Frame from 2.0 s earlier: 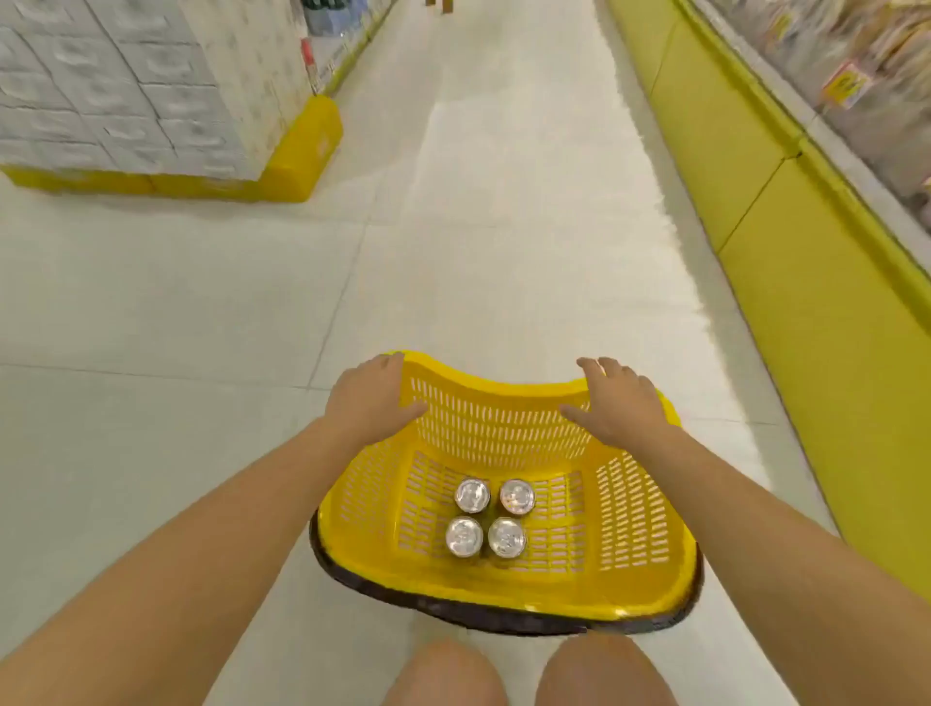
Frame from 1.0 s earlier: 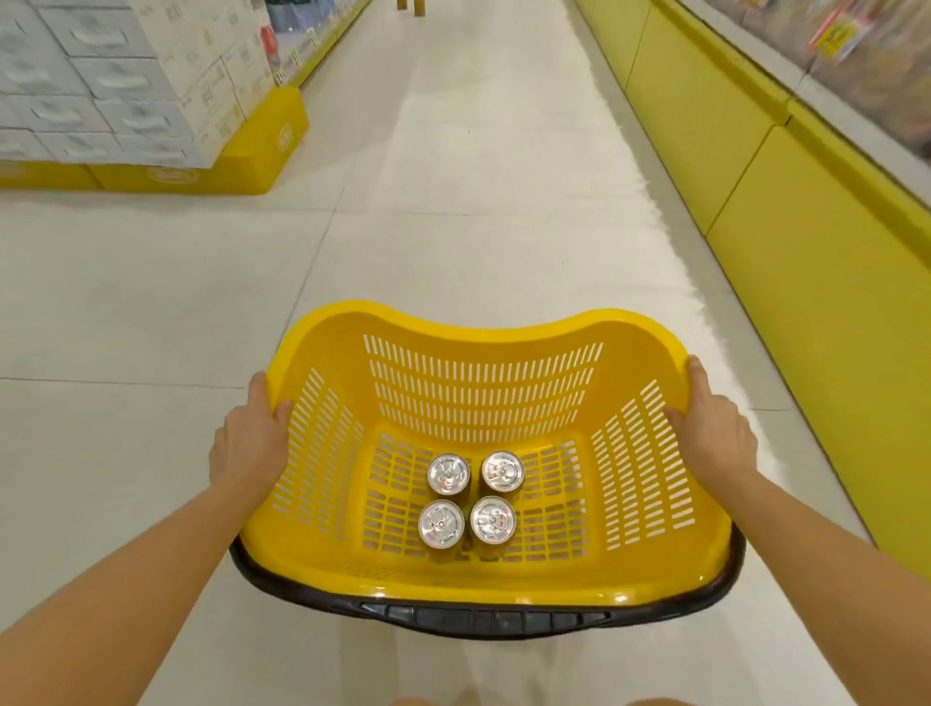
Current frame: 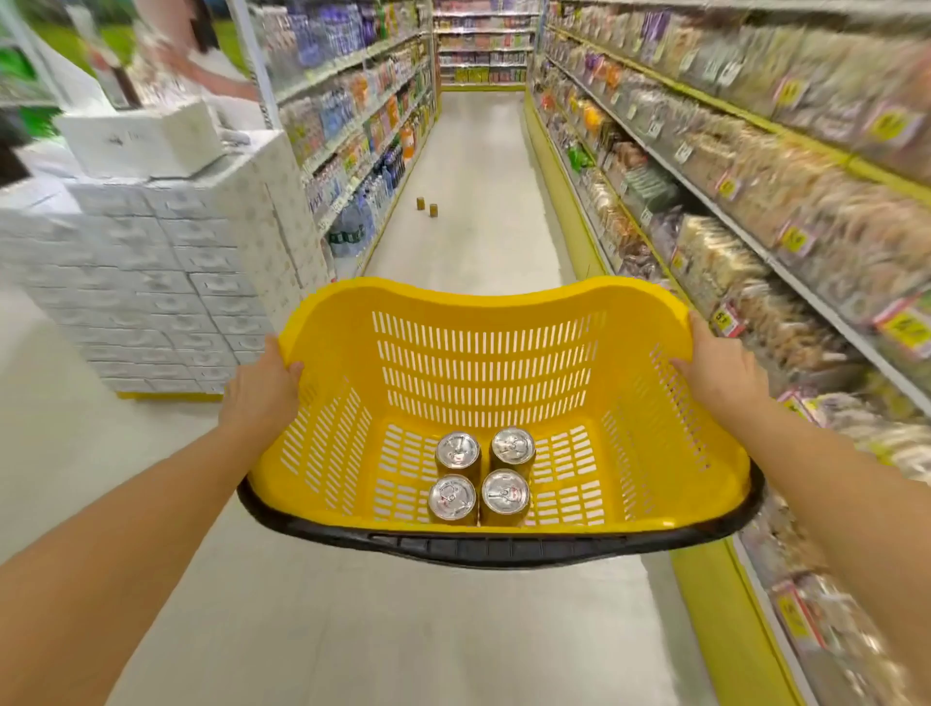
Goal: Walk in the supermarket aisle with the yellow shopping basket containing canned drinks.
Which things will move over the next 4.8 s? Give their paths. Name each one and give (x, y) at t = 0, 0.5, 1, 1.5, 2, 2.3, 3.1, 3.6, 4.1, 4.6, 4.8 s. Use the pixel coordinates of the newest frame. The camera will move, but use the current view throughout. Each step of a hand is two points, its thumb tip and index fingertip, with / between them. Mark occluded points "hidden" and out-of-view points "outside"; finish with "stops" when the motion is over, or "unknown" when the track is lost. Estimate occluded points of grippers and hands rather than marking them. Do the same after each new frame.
yellow shopping basket: (498, 425) (549, 342) (513, 280) (461, 185) (464, 133) (463, 114) (448, 89) (449, 76) (442, 74) (431, 77) (425, 83)
gold Red Bull can: (458, 456) (510, 383) (483, 305) (436, 195) (448, 140) (449, 119) (438, 91) (443, 77) (437, 72) (430, 75) (426, 82)
gold Red Bull can: (512, 451) (571, 377) (530, 304) (470, 201) (472, 144) (470, 123) (453, 96) (454, 80) (447, 75) (435, 74) (430, 80)
gold Red Bull can: (452, 501) (509, 420) (481, 325) (430, 209) (447, 146) (449, 125) (438, 95) (443, 80) (439, 75) (436, 76) (433, 82)
gold Red Bull can: (505, 496) (569, 414) (526, 328) (463, 218) (470, 154) (468, 132) (451, 102) (454, 86) (448, 80) (441, 78) (436, 83)
left hand: (293, 361)/(269, 344) (304, 262)/(279, 262) (334, 228)/(314, 212) (349, 157)/(330, 136) (379, 114)/(360, 99) (388, 100)/(372, 87) (395, 78)/(384, 69) (404, 68)/(392, 60) (404, 68)/(393, 60) (399, 75)/(387, 70) (398, 81)/(386, 76)
right hand: (674, 356)/(697, 308) (752, 252)/(771, 217) (673, 212)/(687, 185) (579, 151)/(592, 138) (545, 102)/(552, 87) (531, 85)/(537, 72) (497, 70)/(502, 62) (488, 57)/(491, 49) (474, 57)/(475, 50) (445, 57)/(442, 51) (434, 65)/(429, 60)

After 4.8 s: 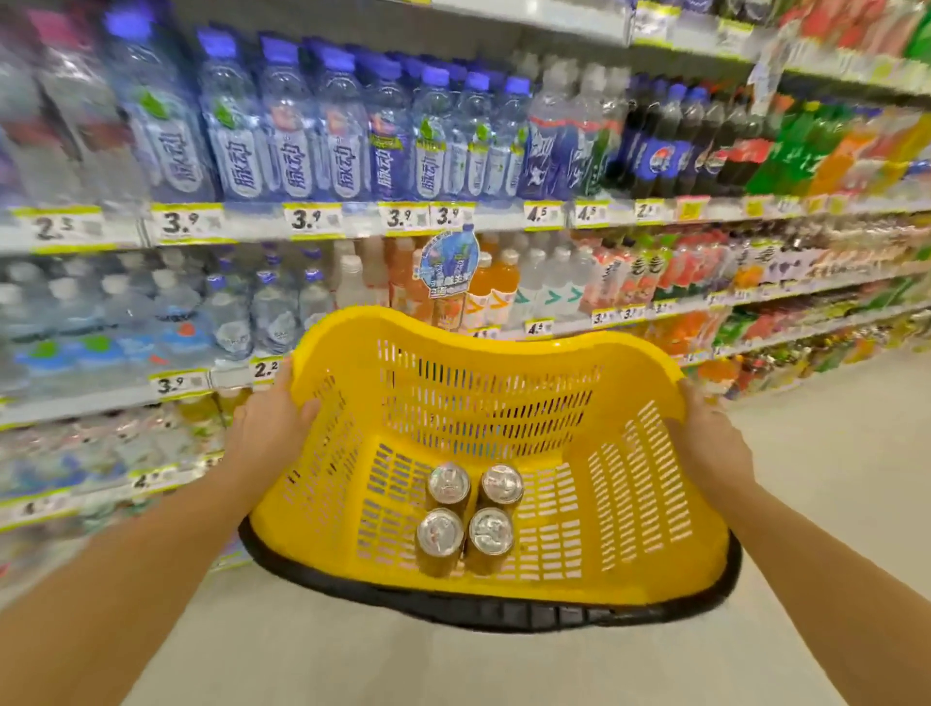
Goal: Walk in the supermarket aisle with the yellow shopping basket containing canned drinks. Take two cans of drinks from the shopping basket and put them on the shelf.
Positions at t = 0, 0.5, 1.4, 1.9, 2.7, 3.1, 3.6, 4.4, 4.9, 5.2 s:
yellow shopping basket: (487, 470) (408, 520) (378, 612) (383, 601) (384, 593) stops
gold Red Bull can: (448, 488) (385, 530) (366, 623) (370, 612) (370, 606) (370, 606) (370, 587) (351, 414) (336, 127) outside
gold Red Bull can: (500, 488) (425, 523) (391, 612) (394, 602) (394, 596) (393, 595) (395, 579) (403, 405) (431, 136) outside
gold Red Bull can: (439, 539) (383, 571) (368, 650) (373, 636) (371, 635) (371, 635) (371, 635) hidden hidden hidden
gold Red Bull can: (489, 537) (420, 562) (390, 638) (393, 626) (395, 623) (395, 623) (395, 623) hidden hidden hidden
left hand: (314, 398)/(280, 351) (261, 491)/(225, 450) (277, 618)/(255, 598) (288, 605)/(273, 611) (363, 609)/(368, 575) (362, 619)/(373, 585) (378, 603)/(370, 574) (371, 407)/(341, 377) (367, 126)/(334, 86) outside
right hand: (670, 416)/(685, 378) (541, 454)/(552, 422) (458, 547)/(467, 526) (457, 539)/(467, 532) (404, 594)/(386, 569) (398, 613)/(384, 577) (395, 598)/(393, 570) (388, 411)/(391, 376) (394, 143)/(400, 104) outside

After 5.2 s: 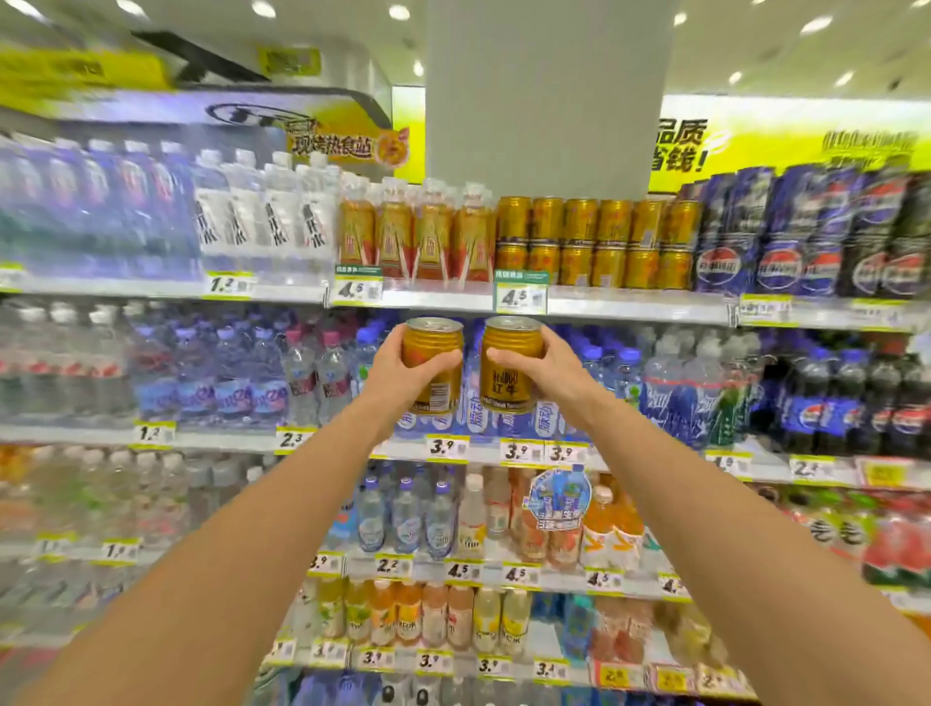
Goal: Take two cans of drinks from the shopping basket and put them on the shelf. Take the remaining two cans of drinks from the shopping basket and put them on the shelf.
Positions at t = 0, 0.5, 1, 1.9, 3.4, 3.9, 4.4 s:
gold Red Bull can: (432, 364) (519, 311) (576, 245) (587, 267) (574, 269) stops
gold Red Bull can: (511, 362) (592, 311) (626, 248) (626, 266) (608, 271) stops
left hand: (457, 348)/(438, 329) (541, 299)/(522, 283) (601, 226)/(573, 214) (608, 261)/(564, 245) (579, 306)/(555, 255) (461, 445)/(443, 387) (437, 653)/(420, 594)
right hand: (485, 350)/(500, 328) (571, 299)/(581, 287) (612, 234)/(622, 226) (608, 261)/(613, 250) (589, 303)/(596, 263) (499, 436)/(517, 378) (452, 654)/(469, 593)

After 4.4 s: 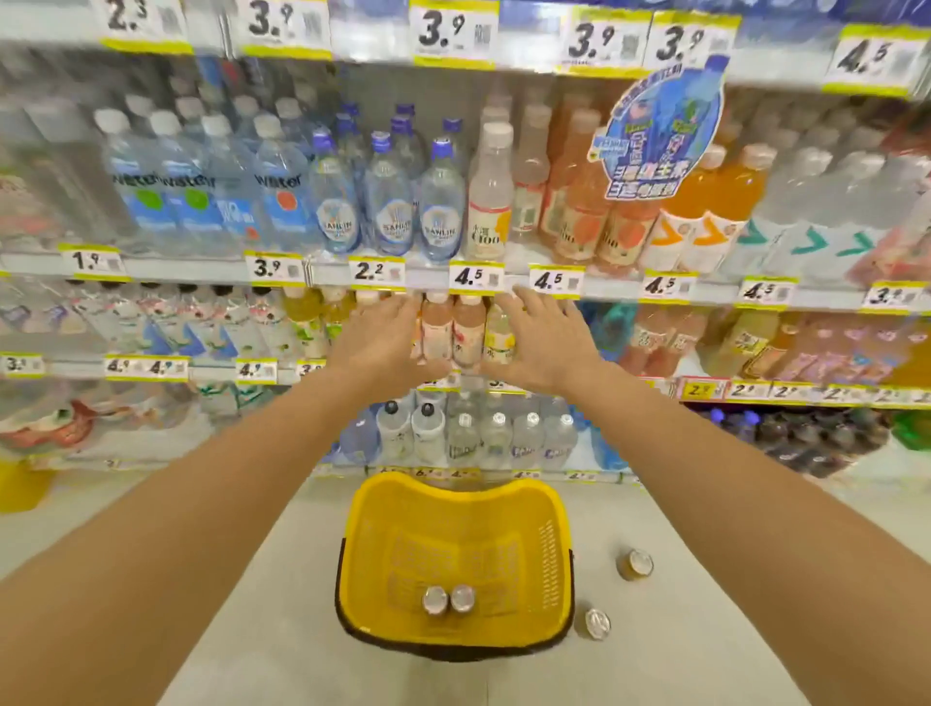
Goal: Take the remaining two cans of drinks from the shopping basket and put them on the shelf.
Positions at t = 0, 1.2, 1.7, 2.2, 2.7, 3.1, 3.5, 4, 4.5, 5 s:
gold Red Bull can: (435, 601) (435, 601) (434, 594) (434, 533) (430, 218) hidden hidden outside outside outside
gold Red Bull can: (463, 600) (463, 600) (457, 592) (475, 518) (546, 268) hidden hidden outside outside outside
left hand: (450, 363)/(419, 292) (422, 623)/(448, 575) (434, 615)/(442, 583) (446, 518)/(426, 484) (481, 258)/(426, 204) outside unknown
right hand: (473, 365)/(494, 290) (477, 619)/(457, 570) (464, 611)/(459, 573) (475, 527)/(486, 488) (520, 294)/(564, 236) outside unknown

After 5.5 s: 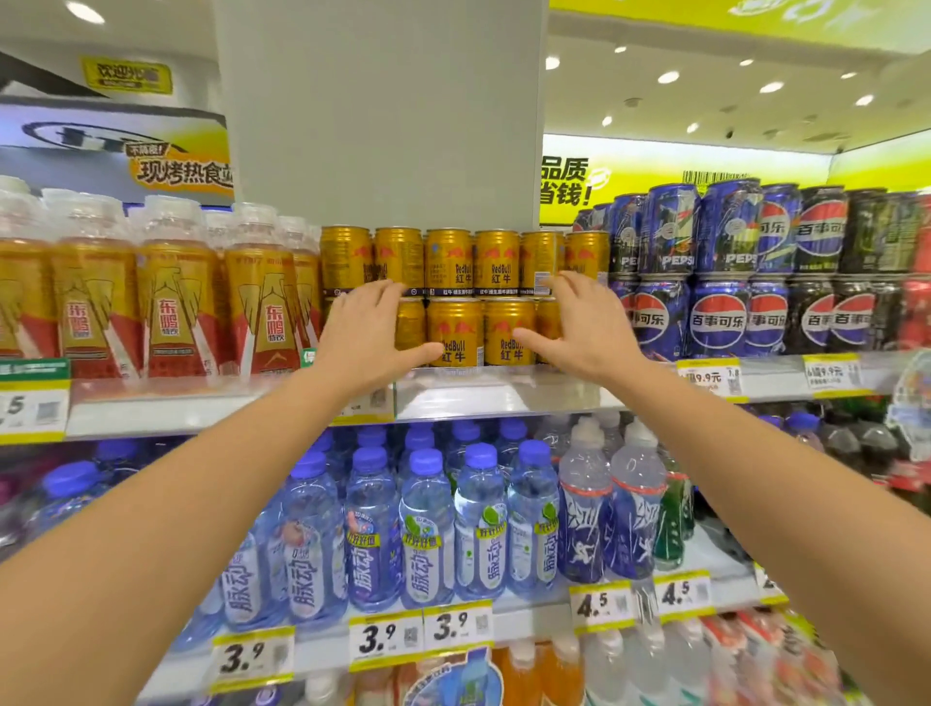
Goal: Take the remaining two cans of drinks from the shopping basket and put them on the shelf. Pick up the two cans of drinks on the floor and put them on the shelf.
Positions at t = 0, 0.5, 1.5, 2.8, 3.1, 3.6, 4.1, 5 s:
left hand: (444, 340)/(402, 273) (373, 633)/(337, 477) outside outside outside outside outside outside
right hand: (509, 325)/(542, 277) (417, 632)/(423, 476) outside outside outside outside outside outside

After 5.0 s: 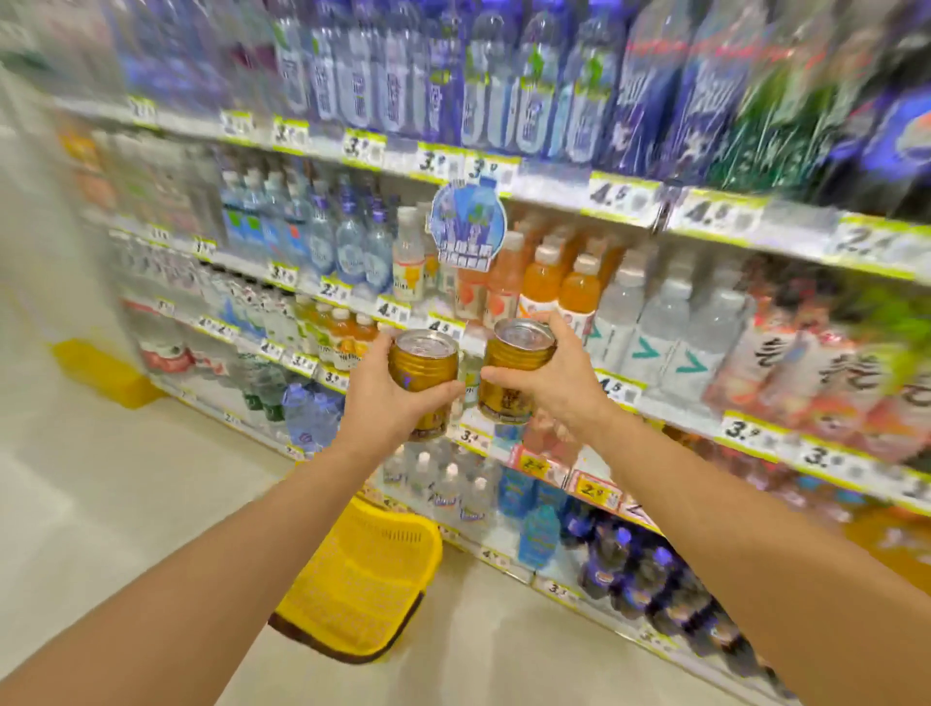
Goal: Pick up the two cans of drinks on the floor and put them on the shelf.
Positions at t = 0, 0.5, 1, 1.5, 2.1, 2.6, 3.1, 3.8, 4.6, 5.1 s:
gold Red Bull can: (423, 381) outside outside outside outside outside outside outside outside outside
gold Red Bull can: (515, 370) outside outside outside outside outside outside outside outside outside
left hand: (469, 383)/(422, 335) outside outside outside outside outside outside outside outside outside
right hand: (482, 378)/(513, 332) outside outside outside outside outside outside outside outside outside

